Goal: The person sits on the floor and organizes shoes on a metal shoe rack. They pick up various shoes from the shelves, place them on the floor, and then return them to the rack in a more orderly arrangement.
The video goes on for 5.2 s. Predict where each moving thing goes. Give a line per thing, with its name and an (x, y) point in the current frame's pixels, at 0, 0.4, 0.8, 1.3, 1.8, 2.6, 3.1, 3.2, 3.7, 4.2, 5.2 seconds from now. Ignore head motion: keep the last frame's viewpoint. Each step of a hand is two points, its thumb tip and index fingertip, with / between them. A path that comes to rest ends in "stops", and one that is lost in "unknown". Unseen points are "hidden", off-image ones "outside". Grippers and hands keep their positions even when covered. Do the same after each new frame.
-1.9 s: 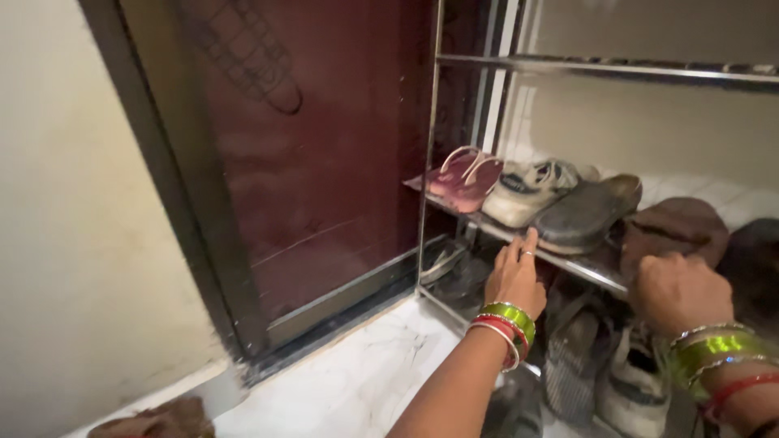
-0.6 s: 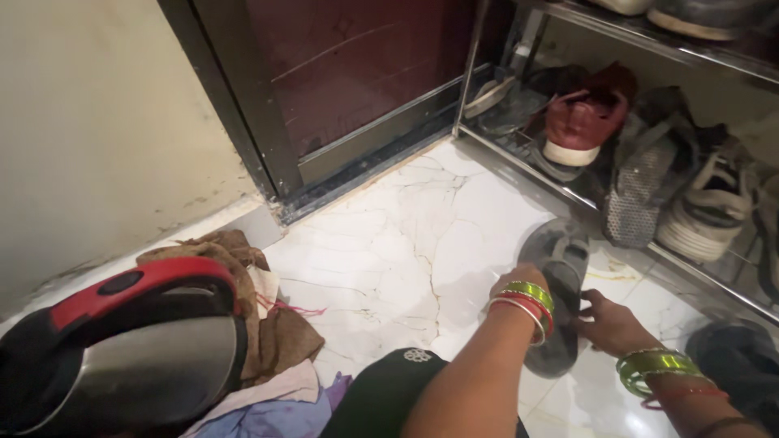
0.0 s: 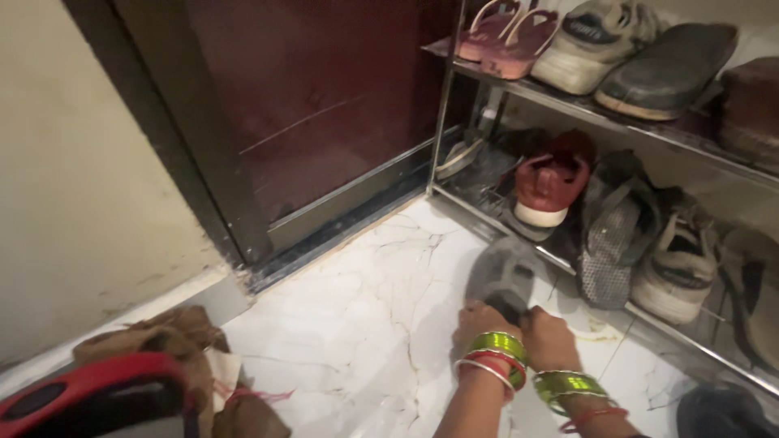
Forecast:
gray toe-loop sandal: (502, 290) (481, 302) (481, 311) (481, 311) (481, 311) (481, 311) (481, 311) (481, 311) (470, 311) (459, 299) (452, 299)
dark dotted flip-flop: (615, 234) (615, 234) (615, 234) (612, 206) (602, 232) (595, 318) (563, 360) (564, 357) (561, 368) (541, 351) (551, 363)
left hand: (513, 324)/(471, 313) (522, 309)/(479, 273) (548, 276)/(528, 250) (550, 286)/(531, 257) (545, 282)/(526, 255) (546, 313)/(561, 292) (533, 340)/(543, 316) (533, 344)/(540, 322) (510, 343)/(505, 332) (500, 343)/(490, 311) (534, 376)/(550, 336)
right hand: (524, 320)/(531, 322) (516, 332)/(518, 308) (561, 247)/(579, 208) (569, 282)/(575, 241) (582, 229)/(594, 210) (611, 319)/(612, 304) (541, 396)/(539, 375) (540, 396)/(538, 380) (565, 391)/(606, 373) (560, 358)/(571, 344) (571, 394)/(566, 362)

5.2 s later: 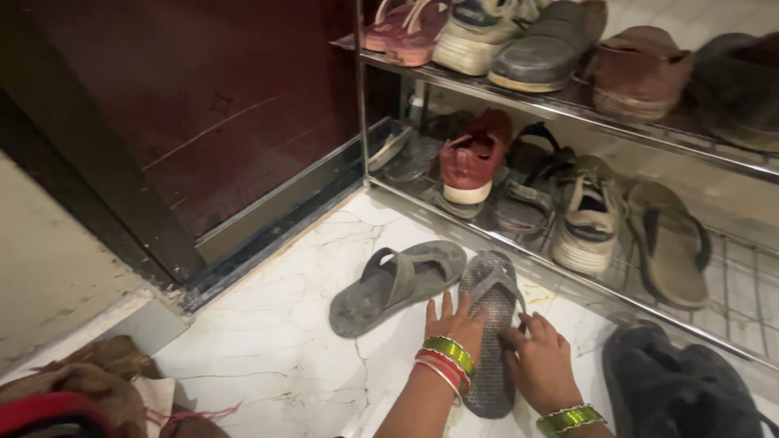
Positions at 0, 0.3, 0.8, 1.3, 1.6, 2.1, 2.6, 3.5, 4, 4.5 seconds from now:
dark dotted flip-flop: (492, 331) (510, 319) stops
olive flip-flop with black straps: (668, 243) (668, 243) (668, 243) (668, 243) (664, 240) (677, 236) (687, 243) outside outside outside
off-white sports sneaker: (588, 221) (588, 221) (588, 221) (588, 221) (588, 221) (588, 221) (588, 221) (595, 217) (605, 213) (643, 192)
left hand: (472, 347)/(484, 306) (513, 331)/(538, 289) (541, 326)/(561, 272) (566, 319)/(603, 270) (623, 317)/(656, 265) (631, 308)/(634, 280) (647, 311)/(634, 299) (612, 265)/(618, 205) (649, 276)/(640, 207) (768, 276)/(729, 201)
right hand: (510, 357)/(502, 328) (552, 334)/(552, 300) (651, 312)/(688, 275) (635, 325)/(653, 303) (664, 302)/(683, 281) (652, 289)/(679, 275) (666, 286)/(697, 267) (716, 333)/(745, 325) (696, 283)/(726, 242) outside

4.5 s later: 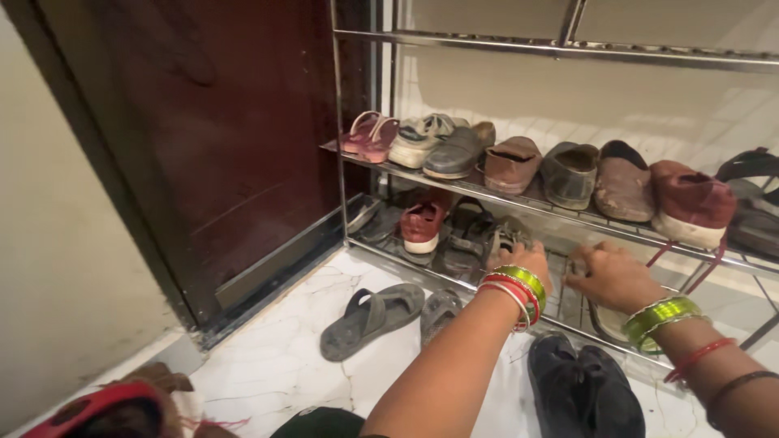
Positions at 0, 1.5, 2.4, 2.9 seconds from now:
olive flip-flop with black straps: (615, 314) (617, 281) (543, 268) (543, 268)
left hand: (546, 283)/(533, 248) (567, 288)/(553, 261) (465, 267)/(457, 245) (472, 270)/(463, 248)
right hand: (567, 283)/(577, 256) (600, 320)/(600, 302) (483, 277)/(488, 251) (498, 280)/(495, 267)

